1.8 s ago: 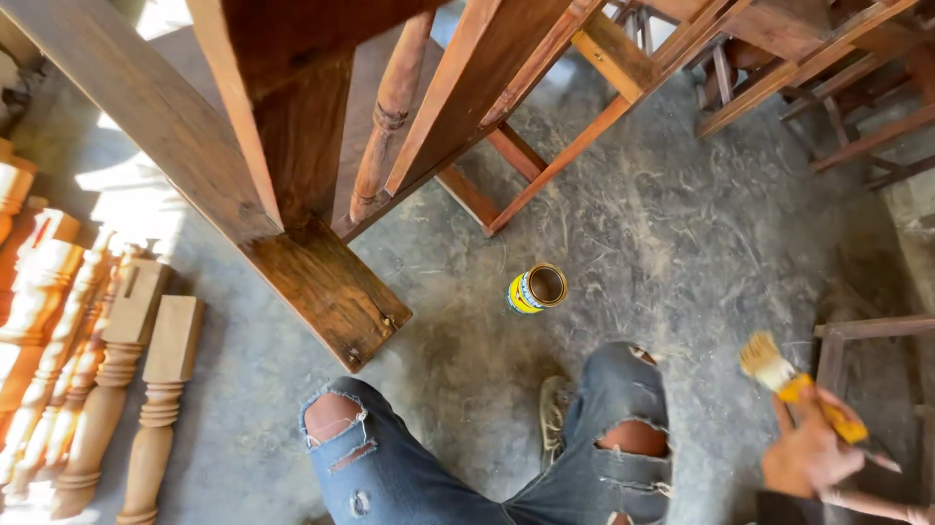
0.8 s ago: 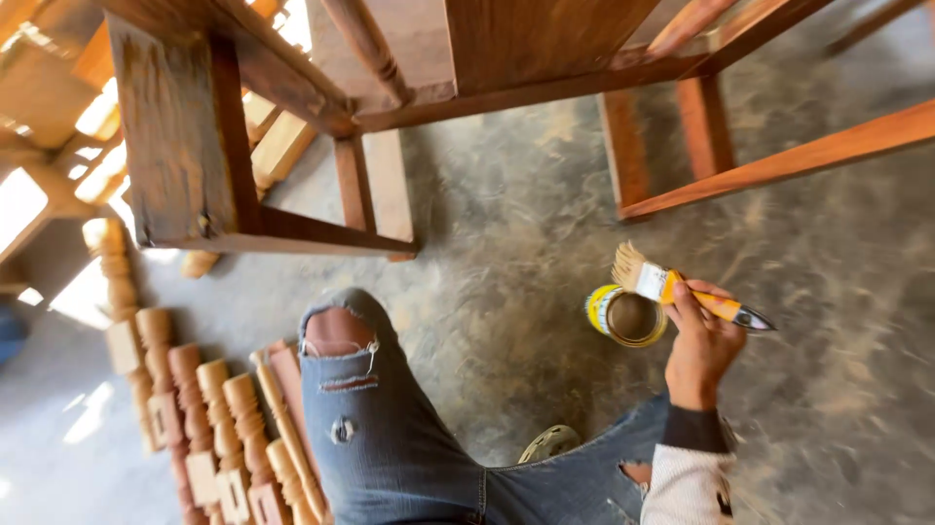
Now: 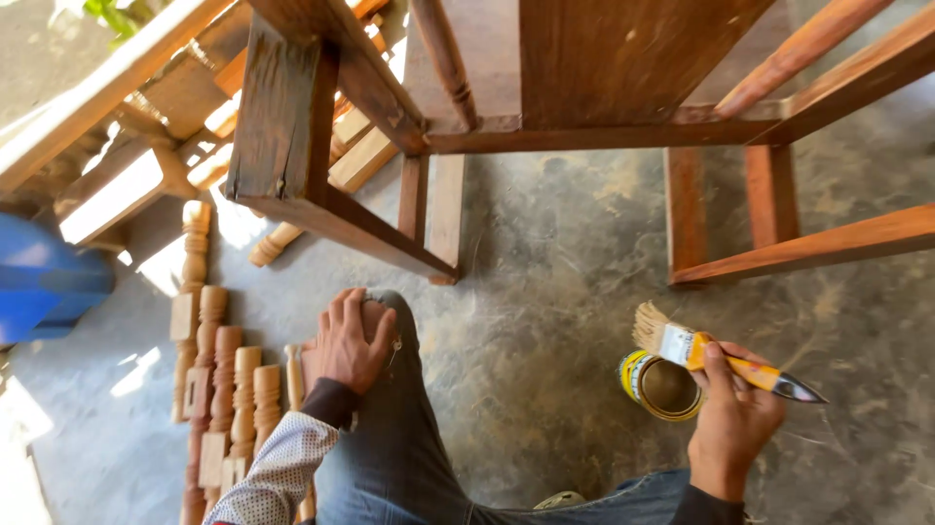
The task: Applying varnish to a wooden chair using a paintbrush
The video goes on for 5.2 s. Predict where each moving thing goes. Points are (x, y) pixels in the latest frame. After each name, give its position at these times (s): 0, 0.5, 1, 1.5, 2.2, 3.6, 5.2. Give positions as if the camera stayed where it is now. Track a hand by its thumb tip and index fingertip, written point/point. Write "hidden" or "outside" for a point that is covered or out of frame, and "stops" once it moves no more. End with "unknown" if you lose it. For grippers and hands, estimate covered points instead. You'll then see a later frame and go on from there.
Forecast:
paintbrush with yellow handle: (709, 354) (832, 420) (837, 521) outside (708, 461) (624, 428) (683, 343)
open yellow varnish can: (660, 384) (660, 384) (634, 349) (619, 356) (638, 354) stops
left hand: (387, 318)/(359, 291) (549, 369)/(564, 301) (612, 374)/(635, 313) (613, 371)/(627, 314) (495, 301)/(516, 261) (451, 387)/(483, 337) (405, 428)/(437, 373)
right hand: (716, 358)/(726, 353) (885, 457)/(865, 443) outside outside (751, 509)/(751, 481) (626, 428)/(640, 418) (666, 338)/(681, 352)

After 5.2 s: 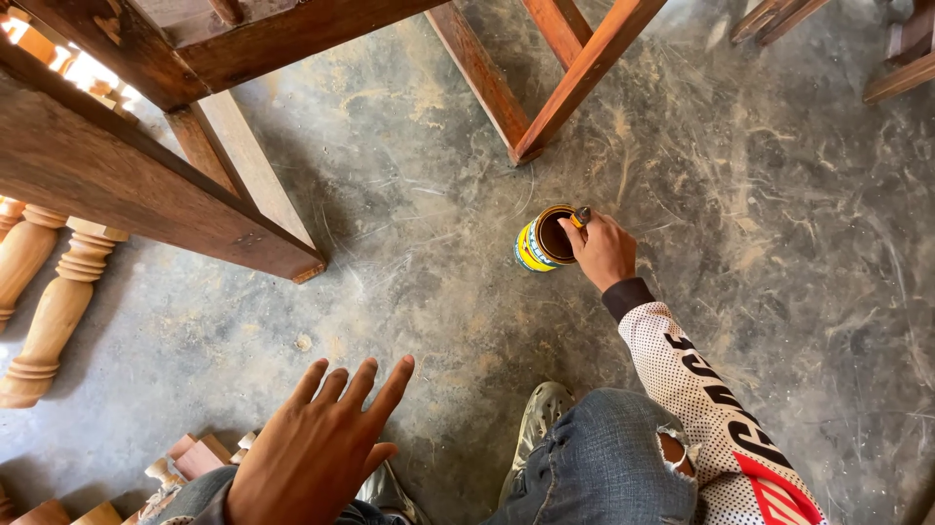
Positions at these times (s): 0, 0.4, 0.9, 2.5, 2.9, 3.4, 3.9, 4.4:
paintbrush with yellow handle: (579, 219) (585, 223) (621, 239) outside outside outside (237, 55) (215, 64)
left hand: (396, 452)/(400, 359) (383, 452)/(399, 360) (408, 440)/(429, 381) (499, 312)/(490, 316) (314, 56)/(203, 10) outside (329, 163)/(280, 148) (366, 212)/(344, 200)
right hand: (566, 221)/(580, 228) (571, 224)/(588, 233) (615, 234)/(616, 229) outside outside outside (272, 71)/(221, 60) (239, 71)/(198, 67)

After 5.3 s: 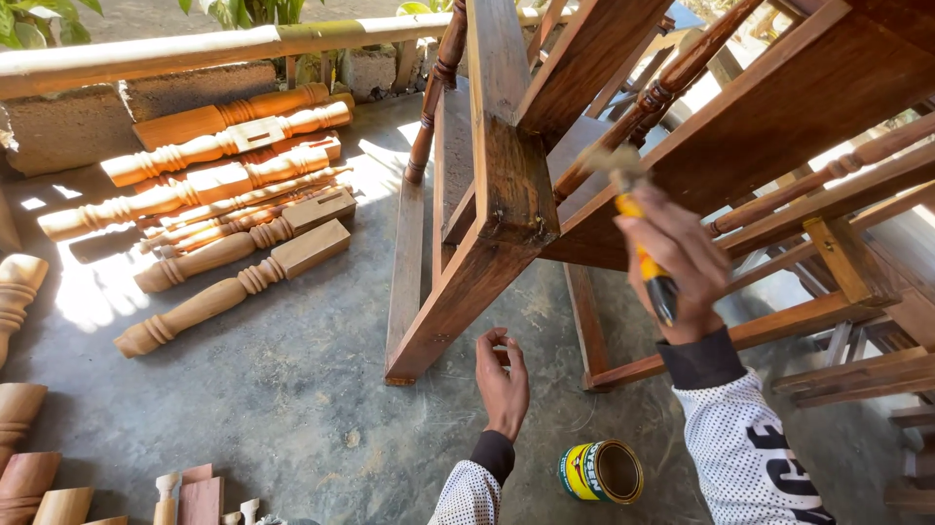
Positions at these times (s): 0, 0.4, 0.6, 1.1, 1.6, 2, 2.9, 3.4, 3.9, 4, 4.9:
paintbrush with yellow handle: (634, 222) (700, 198) (581, 260) (626, 216) (677, 205) (686, 212) (650, 170) (687, 199) (642, 181) (638, 175) (675, 187)
left hand: (514, 343)/(506, 334) (516, 340)/(509, 331) (519, 339)/(511, 331) (522, 334)/(516, 329) (528, 333)/(523, 326) (533, 285)/(514, 263) (531, 208)/(524, 182) (513, 233)/(522, 202) (526, 212)/(508, 177) (525, 207)/(511, 176) (527, 196)/(518, 197)
right hand: (619, 223)/(627, 230) (668, 204)/(673, 215) (582, 271)/(576, 255) (628, 222)/(625, 218) (665, 201)/(663, 217) (671, 201)/(674, 218) (641, 176)/(641, 174) (667, 184)/(669, 187) (631, 176)/(630, 176) (624, 172)/(616, 175) (656, 186)/(653, 188)

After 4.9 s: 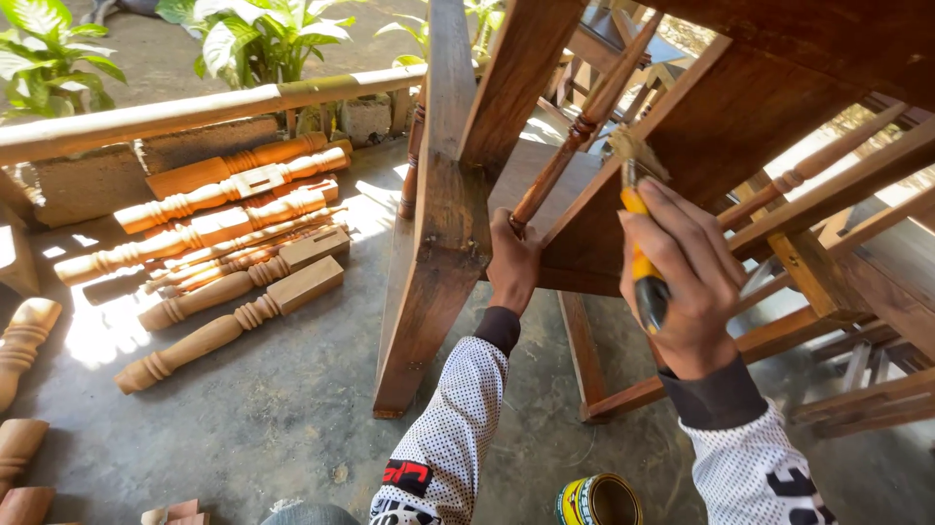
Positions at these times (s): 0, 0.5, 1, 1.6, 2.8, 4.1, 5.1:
paintbrush with yellow handle: (637, 216) (604, 227) (604, 165) (657, 175) (616, 208) (633, 189) (610, 241)
left hand: (527, 226)/(518, 228) (534, 230)/(525, 232) (541, 229)/(539, 220) (543, 227)/(541, 221) (540, 239)/(533, 233) (529, 246)/(519, 247) (529, 243)/(521, 242)
right hand: (619, 216)/(617, 218) (598, 227)/(595, 227) (597, 178)/(595, 182) (647, 183)/(631, 190) (617, 210)/(614, 217) (634, 188)/(639, 193) (591, 246)/(593, 250)

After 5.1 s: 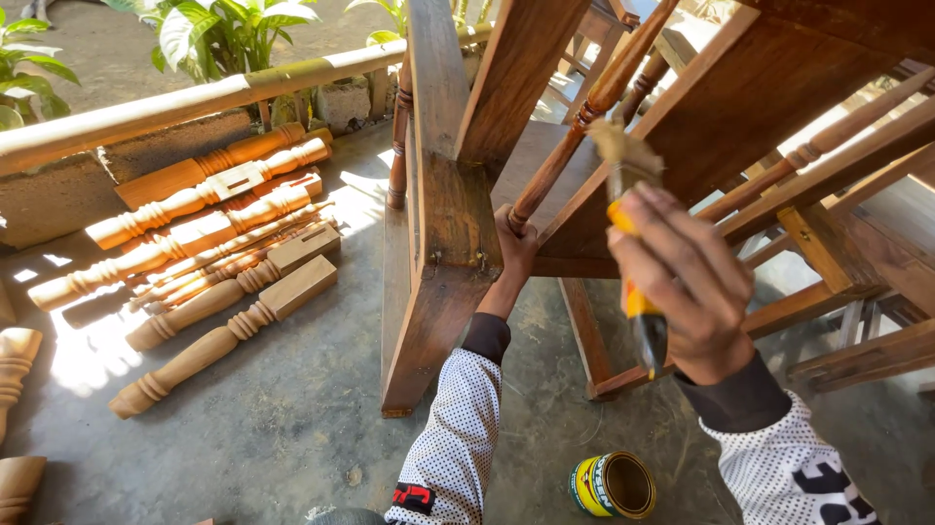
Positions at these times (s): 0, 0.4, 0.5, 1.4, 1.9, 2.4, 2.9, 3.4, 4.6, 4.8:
paintbrush with yellow handle: (628, 230) (657, 212) (614, 221) (583, 261) (658, 150) (643, 452) (713, 478) (680, 471) (715, 458) (681, 312)
left hand: (529, 224)/(521, 223) (537, 220)/(529, 214) (537, 220)/(529, 215) (538, 223)/(531, 223) (535, 247)/(523, 226) (483, 376)/(472, 363) (439, 434)/(447, 382) (449, 406)/(437, 401) (528, 338)/(496, 345) (596, 84)/(574, 116)
right hand: (607, 235)/(611, 240) (633, 215)/(627, 224) (605, 219)/(609, 230) (582, 255)/(573, 253) (624, 183)/(623, 176) (631, 461)/(632, 449) (713, 474)/(717, 476) (671, 472)/(679, 470) (728, 479)/(738, 470) (678, 327)/(709, 313)

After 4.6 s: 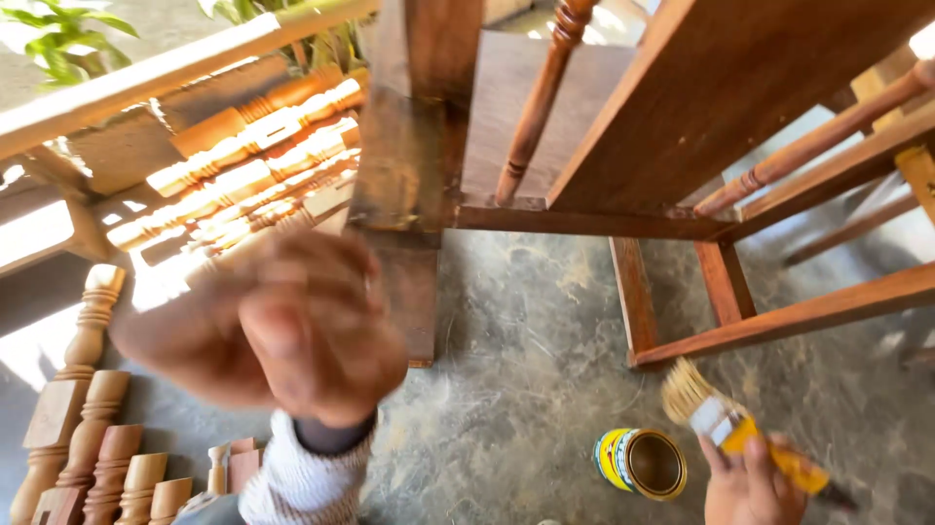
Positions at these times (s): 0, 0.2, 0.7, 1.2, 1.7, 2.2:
paintbrush with yellow handle: (742, 433) (653, 269) (556, 202) (536, 186) (550, 170) (547, 175)
left hand: (294, 296)/(223, 303) outside/(185, 38) outside outside outside outside
right hand: (754, 457)/(768, 449) (649, 286)/(683, 272) (558, 224)/(550, 215) (546, 198)/(538, 205) (548, 187)/(543, 183) (582, 188)/(542, 169)

